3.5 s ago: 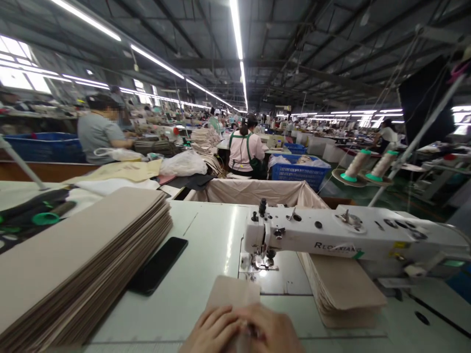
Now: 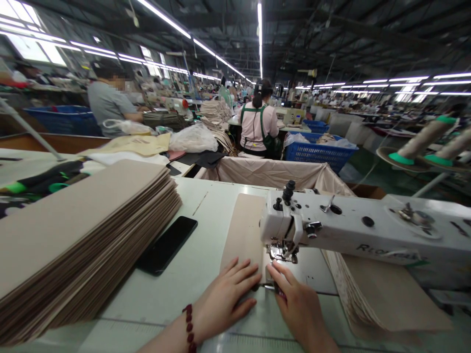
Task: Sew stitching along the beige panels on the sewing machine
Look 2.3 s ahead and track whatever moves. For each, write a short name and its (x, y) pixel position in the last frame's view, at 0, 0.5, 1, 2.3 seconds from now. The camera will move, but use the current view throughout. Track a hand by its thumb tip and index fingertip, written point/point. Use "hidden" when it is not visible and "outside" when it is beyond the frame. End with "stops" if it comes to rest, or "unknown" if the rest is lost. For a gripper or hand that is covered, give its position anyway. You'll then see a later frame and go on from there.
beige fabric panel: (244, 235) (247, 219) hidden (243, 225)
left hand: (253, 301)/(266, 275) (259, 278)/(266, 254) unknown

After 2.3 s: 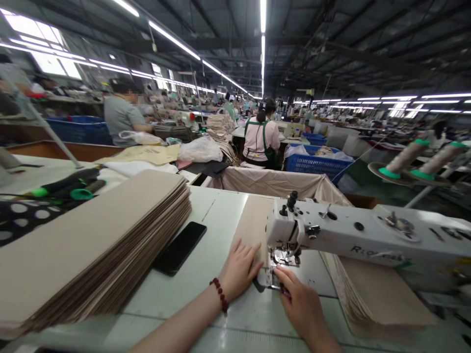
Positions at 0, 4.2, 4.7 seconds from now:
beige fabric panel: (250, 230) (116, 221) (116, 221)
beige fabric panel: (380, 290) (325, 322) (251, 321)
left hand: (262, 262)/(262, 245) outside/(308, 314) (247, 333)/(251, 305)

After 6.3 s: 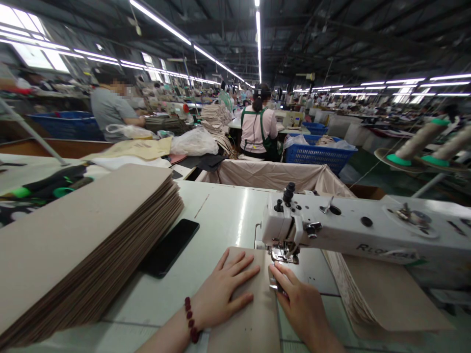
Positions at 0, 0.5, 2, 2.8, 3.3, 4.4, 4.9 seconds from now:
beige fabric panel: (245, 302) (244, 295) (247, 247) (246, 224) (248, 217) (223, 275) (212, 315)
left hand: (251, 297)/(262, 267) (251, 299)/(261, 270) (250, 298)/(262, 272) (255, 287)/(262, 261) (256, 276)/(261, 251) (239, 269)/(239, 250) (214, 325)/(228, 297)
right hand: (287, 290)/(270, 265) (286, 289)/(270, 265) (288, 292)/(270, 267) (289, 292)/(270, 268) (288, 291)/(270, 268) (303, 281)/(297, 275) unknown

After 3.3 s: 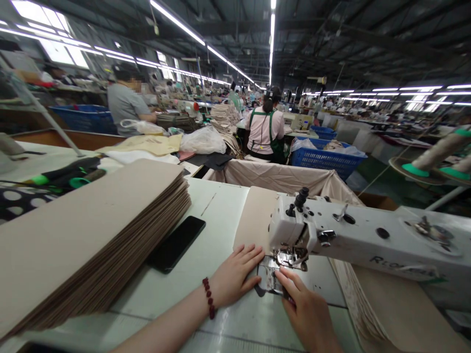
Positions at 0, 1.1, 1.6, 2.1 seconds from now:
beige fabric panel: (255, 219) (228, 276) (215, 315) (232, 336)
left hand: (261, 280)/(268, 254) (244, 270)/(244, 252) (217, 325)/(232, 298) outside/(259, 333)
right hand: (293, 297)/(275, 272) (309, 289)/(303, 281) unknown

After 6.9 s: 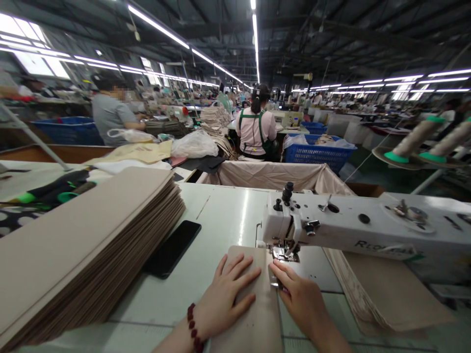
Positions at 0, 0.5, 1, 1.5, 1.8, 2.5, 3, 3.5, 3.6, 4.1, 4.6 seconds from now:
beige fabric panel: (247, 302) (246, 301) (246, 294) (246, 282) (246, 276) (247, 251) (248, 236) (248, 223) (249, 220) stops
left hand: (251, 294)/(262, 270) (251, 294)/(261, 268) (251, 293)/(261, 267) (251, 294)/(261, 271) (251, 294)/(261, 271) (251, 295)/(261, 272) (254, 300)/(265, 274) (260, 280)/(265, 256) (260, 276)/(265, 253) (260, 273)/(264, 249) (261, 276)/(261, 245)

